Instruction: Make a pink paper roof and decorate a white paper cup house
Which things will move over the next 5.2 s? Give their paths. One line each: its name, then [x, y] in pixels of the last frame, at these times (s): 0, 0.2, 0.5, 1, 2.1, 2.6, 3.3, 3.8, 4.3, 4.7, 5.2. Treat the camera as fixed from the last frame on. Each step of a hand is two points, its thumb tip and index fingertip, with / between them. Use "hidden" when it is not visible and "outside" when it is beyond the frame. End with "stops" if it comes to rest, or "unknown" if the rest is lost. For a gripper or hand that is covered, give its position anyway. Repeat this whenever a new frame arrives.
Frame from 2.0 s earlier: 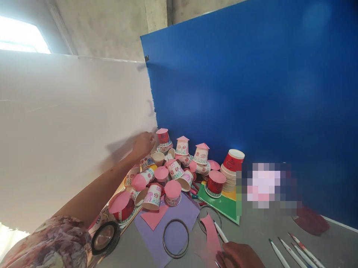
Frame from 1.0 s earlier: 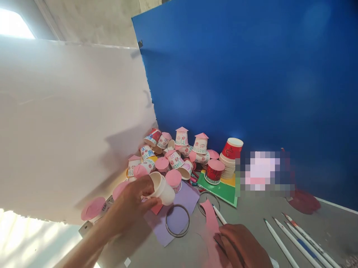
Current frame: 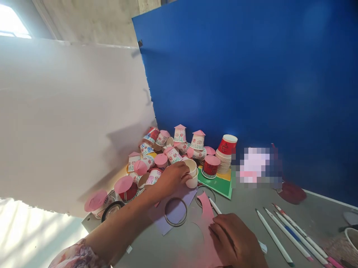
white paper cup with pink drawing: [189, 169] [187, 163] [188, 179] [210, 210] [209, 206] [212, 208] [210, 218] [214, 224] stops
white marker with pink end: [288, 234] [288, 234] [288, 234] [288, 234] [288, 234] [288, 234] [275, 240] [264, 266] outside outside outside
left hand: [192, 176]/[188, 180] [183, 164]/[182, 169] [176, 168]/[176, 174] [205, 194]/[203, 197] [210, 200]/[214, 199] [210, 205]/[218, 200] [207, 203]/[222, 208] [211, 209]/[224, 216] [214, 211]/[222, 216] stops
right hand: [216, 226]/[212, 224] [216, 225]/[212, 224] [219, 223]/[213, 222] [208, 234]/[217, 204] [309, 214]/[308, 227] [300, 238]/[299, 241] [281, 237]/[280, 233] [257, 263]/[253, 255] outside/[247, 264] outside/[245, 264] outside

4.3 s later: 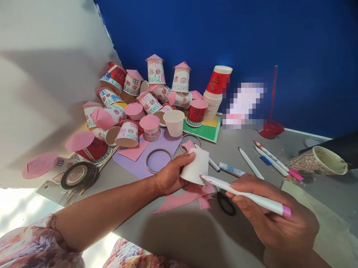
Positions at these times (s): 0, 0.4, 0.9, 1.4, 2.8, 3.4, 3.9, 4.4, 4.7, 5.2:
white marker with pink end: [246, 196] [243, 195] [243, 198] [245, 195] [245, 194] [245, 196] [252, 195] [249, 197] [250, 196] [253, 202]

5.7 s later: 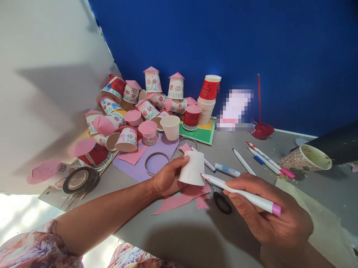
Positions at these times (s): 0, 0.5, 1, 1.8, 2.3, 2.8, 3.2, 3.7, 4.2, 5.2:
white marker with pink end: [241, 193] [244, 196] [244, 194] [242, 193] [243, 196] [240, 196] [241, 197] [238, 199] [237, 204] [246, 195]
left hand: [190, 157]/[199, 159] [190, 156]/[200, 160] [192, 158]/[198, 159] [195, 162]/[201, 160] [196, 163]/[202, 160] [198, 164]/[203, 161] [198, 164]/[204, 162] [199, 166]/[203, 161] [198, 165]/[202, 161] [195, 163]/[203, 160]
right hand: [231, 192]/[227, 187] [234, 194]/[228, 191] [234, 191]/[230, 188] [232, 191]/[228, 187] [232, 193]/[228, 190] [230, 193]/[225, 190] [231, 194]/[225, 191] [229, 197]/[223, 196] [229, 198]/[225, 201] [237, 191]/[233, 191]

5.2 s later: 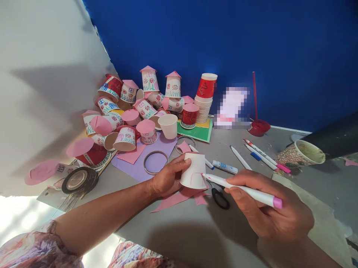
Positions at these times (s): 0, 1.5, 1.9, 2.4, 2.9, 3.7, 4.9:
white marker with pink end: [242, 189] [242, 191] [234, 199] [240, 196] [244, 194] [240, 196] [239, 194]
right hand: [233, 185]/[229, 185] [233, 186]/[229, 188] [224, 194]/[221, 195] [231, 190]/[227, 193] [235, 192]/[231, 196] [232, 195]/[226, 195] [233, 192]/[227, 190]

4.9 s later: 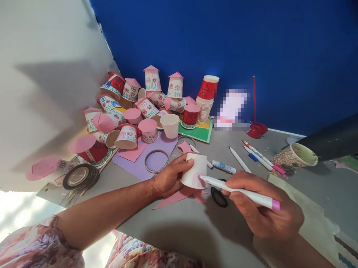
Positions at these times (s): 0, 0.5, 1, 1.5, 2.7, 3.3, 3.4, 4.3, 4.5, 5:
white paper cup with pink drawing: [195, 171] [194, 171] [191, 164] [195, 159] [200, 172] [200, 166] [200, 165] stops
white marker with pink end: [239, 191] [236, 197] [229, 155] [227, 148] [232, 154] [232, 154] [232, 154] [232, 154] [232, 154] [229, 151]
left hand: [195, 160]/[201, 159] [196, 160]/[200, 160] [187, 149]/[196, 151] [196, 168]/[195, 145] [192, 185]/[207, 155] [190, 175]/[199, 151] [188, 175]/[198, 150] [198, 178]/[200, 152] [200, 178]/[201, 152] [190, 171]/[199, 148]
right hand: [233, 189]/[228, 188] [231, 191]/[224, 191] [225, 162]/[222, 156] [234, 159]/[228, 159] [202, 192]/[204, 156] [248, 157]/[246, 159] [248, 159]/[245, 158] [244, 160]/[245, 165] [247, 160]/[246, 165] [235, 159]/[235, 162]

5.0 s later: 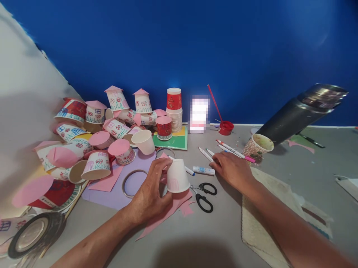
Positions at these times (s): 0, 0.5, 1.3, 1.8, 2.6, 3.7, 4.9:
white paper cup with pink drawing: [178, 176] [175, 176] [177, 182] [177, 183] [177, 184] [178, 185] [180, 186]
white marker with pink end: [206, 156] [204, 155] [207, 179] [206, 178] [206, 180] stops
left hand: [171, 187]/[174, 163] [169, 191]/[171, 161] [174, 195]/[177, 166] [183, 199]/[177, 168] [183, 199]/[178, 168] [184, 201]/[179, 169] [181, 201]/[180, 169]
right hand: [213, 162]/[214, 164] [211, 167]/[201, 159] [207, 180]/[200, 177] [206, 180]/[200, 177] [205, 181]/[199, 179] [206, 180]/[199, 180] [208, 180]/[201, 178]

